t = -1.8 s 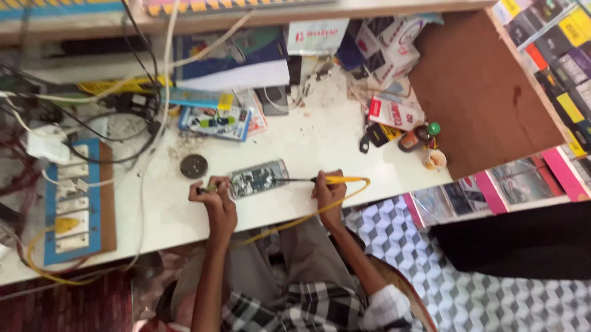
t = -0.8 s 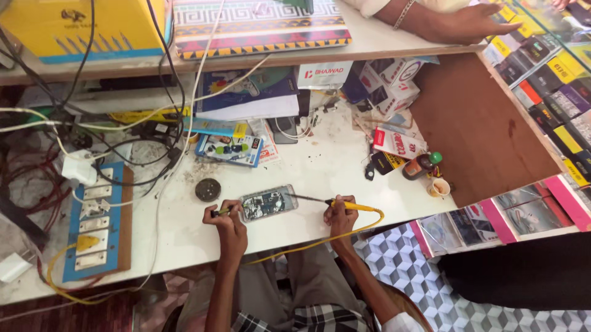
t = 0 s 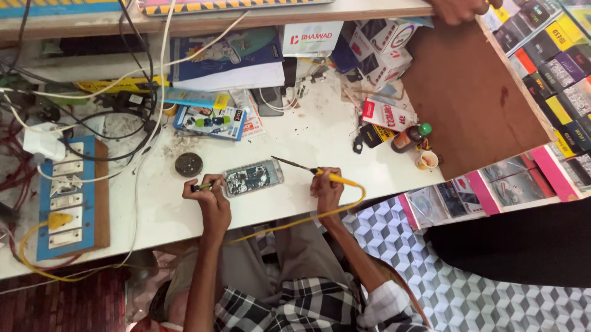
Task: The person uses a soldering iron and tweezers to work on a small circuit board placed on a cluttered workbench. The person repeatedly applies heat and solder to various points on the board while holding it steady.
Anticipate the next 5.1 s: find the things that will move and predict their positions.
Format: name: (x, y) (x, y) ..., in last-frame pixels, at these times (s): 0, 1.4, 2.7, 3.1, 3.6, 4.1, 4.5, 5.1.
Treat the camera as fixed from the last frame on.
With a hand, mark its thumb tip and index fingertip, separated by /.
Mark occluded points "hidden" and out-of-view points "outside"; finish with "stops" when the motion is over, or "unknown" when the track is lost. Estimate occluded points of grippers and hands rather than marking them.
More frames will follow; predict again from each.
yellow soldering iron: (326, 175) (322, 168) (318, 177) (319, 178) (319, 184) stops
left hand: (217, 182)/(205, 184) (217, 184)/(206, 182) (218, 185)/(208, 182) (221, 186)/(210, 184) (222, 190)/(212, 190) (221, 187)/(221, 188) (220, 187)/(217, 186) (219, 185)/(207, 189)
right hand: (328, 171)/(322, 174) (320, 170)/(321, 166) (322, 167)/(321, 176) (321, 170)/(323, 180) (317, 176)/(320, 184) (317, 176)/(321, 183) stops

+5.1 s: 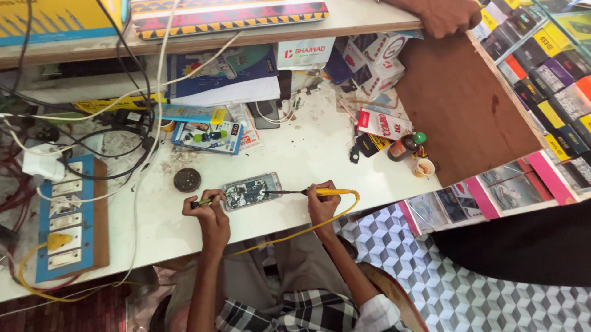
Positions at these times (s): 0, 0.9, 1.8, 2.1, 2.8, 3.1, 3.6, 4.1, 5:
right hand: (311, 184)/(316, 190) (314, 183)/(318, 189) (318, 182)/(319, 191) (321, 180)/(320, 189) (321, 180)/(320, 189) (320, 179)/(320, 188) (320, 182)/(320, 191) (324, 178)/(324, 188) (313, 184)/(316, 188)

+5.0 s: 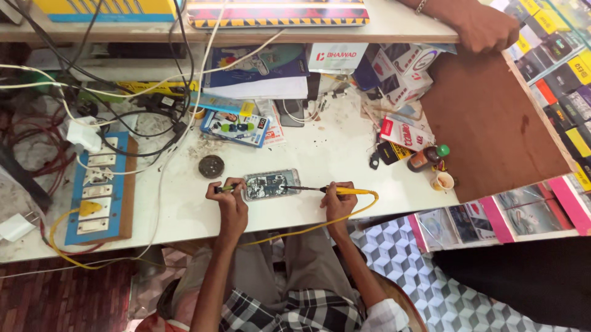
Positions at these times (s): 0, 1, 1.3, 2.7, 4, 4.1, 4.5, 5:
small green and black hand tool: (225, 189) (226, 193) (227, 188) (230, 184) (236, 183) (235, 185) (238, 184) (235, 180)
left hand: (238, 185)/(228, 186) (240, 186)/(232, 189) (240, 184)/(229, 185) (240, 182)/(233, 181) (243, 186)/(236, 181) (243, 185)/(236, 181) stops

